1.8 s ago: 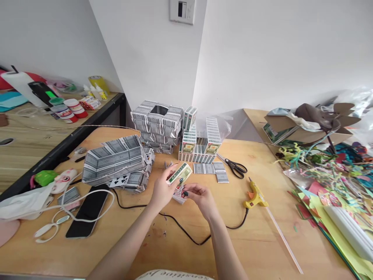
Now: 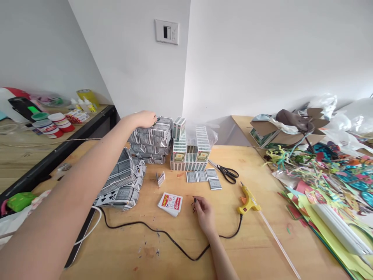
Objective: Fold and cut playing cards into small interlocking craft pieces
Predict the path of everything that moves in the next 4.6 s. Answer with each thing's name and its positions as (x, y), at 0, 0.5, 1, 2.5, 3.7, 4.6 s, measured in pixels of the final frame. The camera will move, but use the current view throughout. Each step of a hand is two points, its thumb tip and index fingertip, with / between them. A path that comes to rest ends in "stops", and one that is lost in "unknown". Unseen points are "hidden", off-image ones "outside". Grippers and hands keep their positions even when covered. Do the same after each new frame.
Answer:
right hand: (196, 201)/(193, 199) (195, 202)/(193, 199) (195, 202)/(192, 199) (243, 209)/(247, 203) (240, 209)/(243, 204) (240, 210)/(243, 204)

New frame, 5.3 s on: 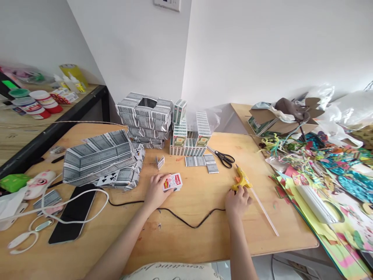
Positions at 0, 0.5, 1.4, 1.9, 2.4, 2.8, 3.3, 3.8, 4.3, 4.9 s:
deck of playing cards: (172, 184) (169, 185) (170, 184) (171, 188) (170, 183) (169, 180) (173, 167) (167, 159) stops
playing card with red and yellow printed face: (172, 182) (169, 183) (193, 181) (194, 180) (194, 180) (194, 180) (194, 180) (194, 180) (193, 180) (182, 167)
left hand: (172, 188)/(171, 176) (170, 191)/(170, 174) (172, 194)/(173, 179) (171, 201)/(172, 186) (174, 191)/(175, 176) (172, 186)/(170, 176) (162, 176)/(160, 168) (158, 166)/(158, 161) (165, 175)/(169, 170) (178, 170)/(180, 166)
right hand: (234, 190)/(239, 184) (178, 190)/(175, 174) (199, 188)/(199, 176) (180, 190)/(180, 177) (179, 186)/(180, 182) (180, 186)/(179, 180) (182, 167)/(183, 167) (177, 161)/(177, 160) (195, 173)/(196, 167) (188, 167)/(186, 170)

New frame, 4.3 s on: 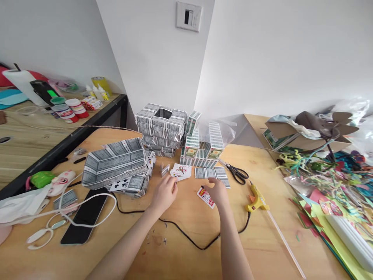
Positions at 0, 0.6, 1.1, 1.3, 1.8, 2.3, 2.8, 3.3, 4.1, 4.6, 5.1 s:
playing card with red and yellow printed face: (206, 197) (196, 184) (187, 184) (184, 180) (185, 177) (186, 178) stops
left hand: (175, 185)/(179, 181) (188, 181)/(190, 177) (189, 193)/(189, 168) (187, 187)/(187, 167) (187, 180)/(187, 169) (186, 176)/(186, 171) (185, 176)/(184, 171) (186, 176)/(187, 176) stops
right hand: (205, 186)/(207, 180) (198, 179)/(196, 181) (191, 181)/(191, 175) (192, 179)/(189, 172) (189, 182)/(191, 170) (191, 177)/(190, 176) (189, 178)/(188, 181) (190, 178)/(188, 181) (188, 181)/(187, 185) (187, 181)/(188, 183) (187, 180)/(190, 184)

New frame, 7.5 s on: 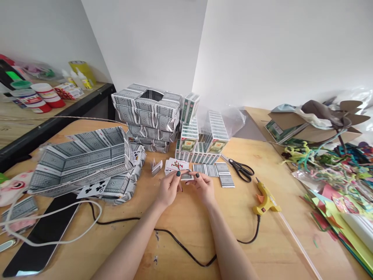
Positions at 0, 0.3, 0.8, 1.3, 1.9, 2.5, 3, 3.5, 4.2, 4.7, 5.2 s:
playing card with red and yellow printed face: (186, 177) (185, 176) (182, 179) (182, 180) (183, 178) (184, 179) (181, 182) (181, 184) (182, 186) (182, 186) (181, 182)
left hand: (180, 175)/(187, 172) (181, 174)/(182, 165) (179, 174)/(182, 170) (179, 175)/(183, 170) (180, 176)/(181, 171) (181, 177)/(183, 172) (179, 171)/(183, 174) (180, 174)/(180, 180) (178, 175)/(178, 183) (177, 177)/(175, 181) (180, 177)/(185, 177)
right hand: (194, 176)/(190, 176) (188, 177)/(193, 172) (186, 179)/(185, 182) (185, 180)/(182, 183) (183, 180)/(182, 184) (184, 180)/(184, 186) (186, 181)/(186, 186) (185, 183)/(184, 189) (182, 184)/(184, 191) (179, 184)/(183, 191) (185, 180)/(184, 185)

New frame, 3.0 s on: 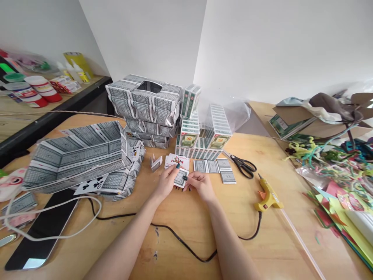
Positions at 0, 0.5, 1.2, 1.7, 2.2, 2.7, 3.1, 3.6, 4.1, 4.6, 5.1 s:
left hand: (179, 167)/(183, 170) (180, 170)/(180, 177) (178, 171)/(178, 179) (177, 173)/(175, 177) (180, 174)/(185, 173) (182, 174)/(186, 173) (182, 173)/(185, 173) (179, 171)/(177, 178) (181, 170)/(180, 177) (179, 171)/(176, 181) (181, 172)/(179, 179)

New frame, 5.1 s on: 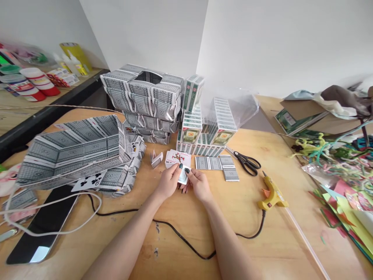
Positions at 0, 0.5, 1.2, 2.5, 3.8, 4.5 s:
playing card with red and yellow printed face: (184, 175) (183, 177) (184, 173) (185, 171) (189, 171) (191, 176)
left hand: (182, 168)/(180, 176) (179, 169)/(178, 177) (180, 169)/(178, 178) (177, 164)/(181, 171) (184, 174)/(189, 163) (187, 171)/(183, 177)
right hand: (186, 170)/(186, 179) (183, 172)/(182, 179) (188, 170)/(184, 179) (189, 171)/(185, 177) (192, 171)/(190, 175) (196, 167)/(193, 175)

